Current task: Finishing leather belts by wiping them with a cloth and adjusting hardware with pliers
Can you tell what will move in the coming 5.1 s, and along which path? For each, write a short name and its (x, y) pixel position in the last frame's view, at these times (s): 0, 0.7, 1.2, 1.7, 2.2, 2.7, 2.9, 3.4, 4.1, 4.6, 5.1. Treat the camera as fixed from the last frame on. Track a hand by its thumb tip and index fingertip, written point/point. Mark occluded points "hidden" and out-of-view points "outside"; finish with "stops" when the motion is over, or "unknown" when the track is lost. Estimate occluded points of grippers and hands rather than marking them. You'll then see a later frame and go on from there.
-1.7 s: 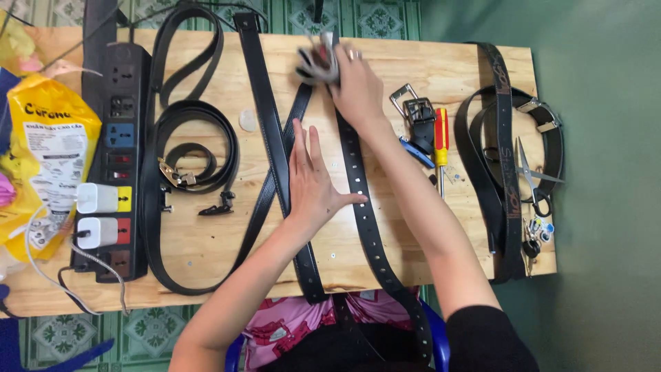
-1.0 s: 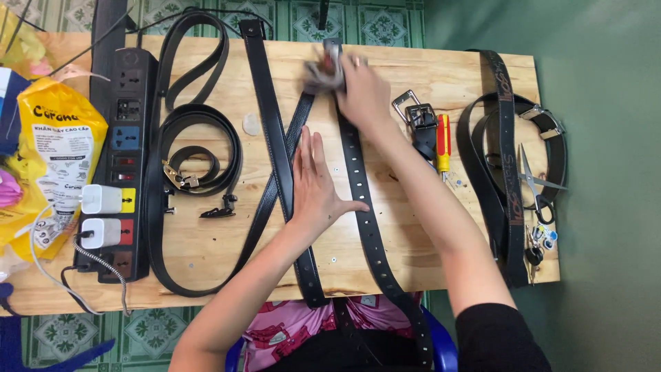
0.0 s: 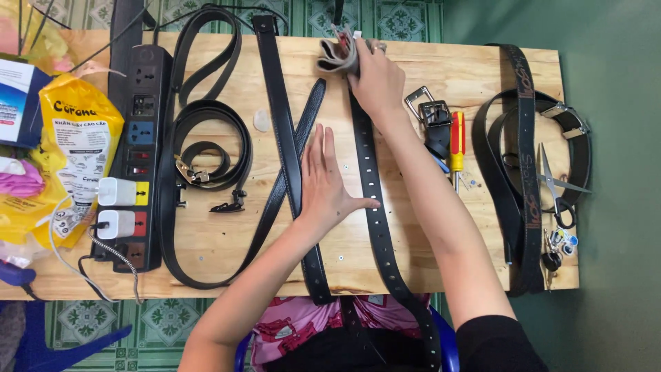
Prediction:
black perforated belt strap: (376, 215) (379, 223) (367, 209) (366, 210) (365, 208) stops
folded gray cloth: (340, 56) (347, 121) (336, 64) (345, 115) (346, 120) (335, 36) (334, 33) (346, 123) (355, 154) (332, 20) (329, 100)
left hand: (378, 210)/(328, 127) (379, 214)/(332, 133) (373, 191)/(340, 145) (375, 194)/(319, 128) (368, 195)/(319, 125) (372, 201)/(324, 127) (371, 196)/(314, 124) (370, 196)/(316, 123) (368, 183)/(315, 126) (371, 191)/(318, 125) (365, 192)/(318, 122)
right hand: (349, 74)/(356, 42) (351, 144)/(359, 112) (336, 83)/(353, 43) (348, 135)/(364, 101) (344, 140)/(362, 112) (331, 56)/(353, 29) (329, 56)/(350, 34) (349, 149)/(364, 128) (359, 168)/(375, 134) (336, 40)/(352, 10) (337, 121)/(344, 91)

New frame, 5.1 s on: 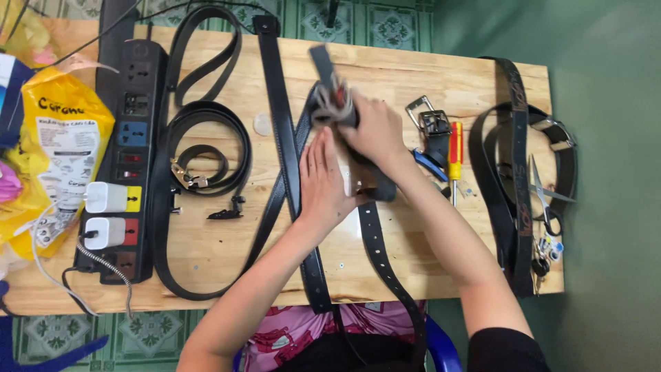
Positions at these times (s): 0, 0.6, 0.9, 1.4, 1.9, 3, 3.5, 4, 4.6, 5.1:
black perforated belt strap: (369, 213) (372, 213) (373, 215) (374, 218) (378, 224) (379, 227) (380, 221) (381, 226) (380, 219) (382, 230)
folded gray cloth: (335, 106) (368, 148) (344, 134) (319, 29) (355, 144) (364, 171) (329, 56) (365, 169) (339, 84) (354, 139)
left hand: (370, 200)/(328, 129) (378, 203)/(329, 132) (374, 202)/(327, 132) (377, 205)/(356, 145) (381, 212)/(330, 142) (377, 213)/(329, 144) (383, 209)/(325, 143) (378, 202)/(328, 143) (383, 205)/(328, 140) (386, 222)/(344, 151)
right hand: (342, 128)/(350, 98) (367, 170)/(379, 150) (348, 156)/(356, 129) (321, 50)/(338, 27) (355, 166)/(369, 141) (366, 190)/(379, 169) (331, 75)/(345, 51) (371, 187)/(378, 153) (341, 107)/(356, 78) (352, 162)/(368, 146)

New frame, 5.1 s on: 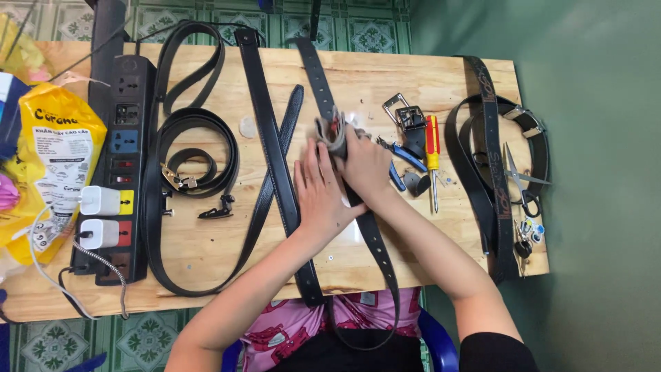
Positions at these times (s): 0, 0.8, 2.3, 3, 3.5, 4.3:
black perforated belt strap: (364, 215) (343, 192) (341, 195) (329, 183) (357, 182) (343, 177)
folded gray cloth: (333, 133) (329, 119) (358, 114) (389, 161) (391, 164) (379, 181)
left hand: (367, 209)/(321, 142) (350, 187)/(302, 128) (352, 185)/(320, 130) (344, 171)/(340, 130) (345, 194)/(365, 187) (339, 164)/(331, 147)
right hand: (333, 155)/(347, 139) (335, 140)/(345, 118) (358, 126)/(360, 110) (396, 153)/(381, 142) (401, 163)/(377, 130) (375, 188)/(354, 158)

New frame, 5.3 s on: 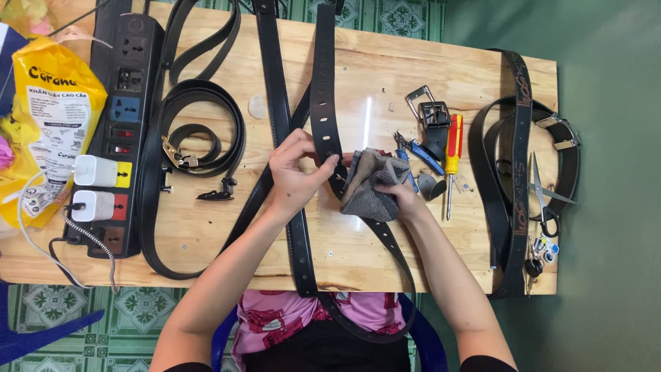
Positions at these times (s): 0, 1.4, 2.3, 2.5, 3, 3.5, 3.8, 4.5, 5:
black perforated belt strap: (337, 177) (334, 175) (340, 173) (343, 171) (323, 180) (330, 180) (327, 188) stops
folded gray cloth: (372, 185) (368, 185) (374, 182) (398, 165) (356, 145) (364, 147) (363, 148) (351, 139) (352, 138)
blue-handled cutting pliers: (412, 152) (412, 152) (412, 152) (412, 152) (412, 152) (410, 156) (409, 152) (410, 149) (391, 174)
left hand: (338, 152)/(326, 157) (324, 148)/(320, 152) (334, 152)/(329, 143) (330, 139)/(319, 133) (321, 142)/(319, 131) (335, 149)/(338, 138) (342, 152)/(337, 137) (331, 148)/(349, 135) (341, 164)/(351, 148)
right hand: (355, 186)/(358, 153) (351, 187)/(352, 157) (361, 185)/(356, 153) (407, 175)/(404, 146) (347, 170)/(371, 126) (397, 166)/(412, 158) (403, 158)/(411, 154) (430, 155)/(409, 163) (377, 174)/(392, 147)

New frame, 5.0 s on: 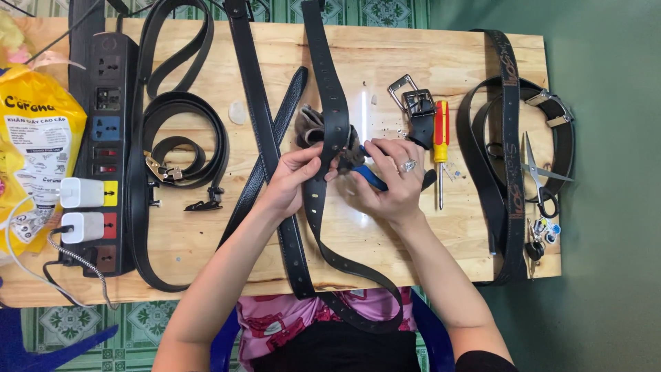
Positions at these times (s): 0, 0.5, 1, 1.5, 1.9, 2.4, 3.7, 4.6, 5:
right hand: (351, 171)/(364, 143) (352, 170)/(364, 147) (351, 171)/(364, 148) (350, 170)/(362, 143) (350, 171)/(361, 146) (363, 164)/(366, 145) (352, 165)/(364, 140) stops

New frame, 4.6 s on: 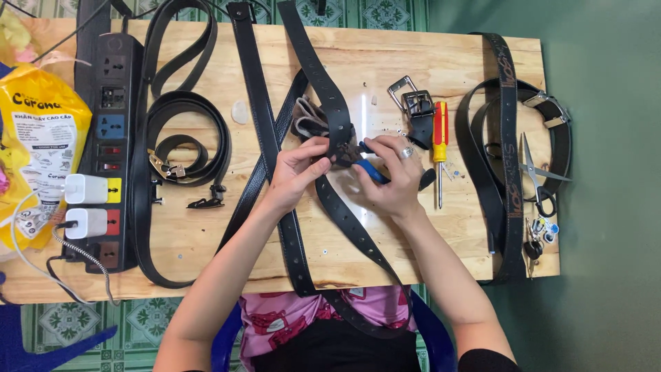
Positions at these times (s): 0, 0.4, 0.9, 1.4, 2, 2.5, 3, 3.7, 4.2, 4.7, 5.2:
blue-handled cutting pliers: (365, 164) (363, 167) (366, 166) (362, 165) (370, 164) (364, 166) (381, 158) (365, 163) (382, 150) (372, 148) (401, 152)
left hand: (329, 163)/(331, 145) (333, 164)/(333, 145) (329, 160)/(332, 141) (331, 162)/(332, 143) (327, 159)/(329, 141) (331, 160)/(333, 142) (324, 155)/(328, 138) (330, 159)/(332, 141) (321, 149)/(327, 135) (304, 143)/(311, 133) (278, 135)/(280, 118)
right hand: (353, 161)/(364, 139) (352, 165)/(363, 146) (352, 167)/(364, 146) (351, 164)/(362, 143) (359, 163)/(364, 145) (351, 164)/(363, 144) (370, 155)/(374, 140) (353, 163)/(364, 141) (371, 152)/(381, 135) (362, 149)/(376, 136) (352, 155)/(355, 132)

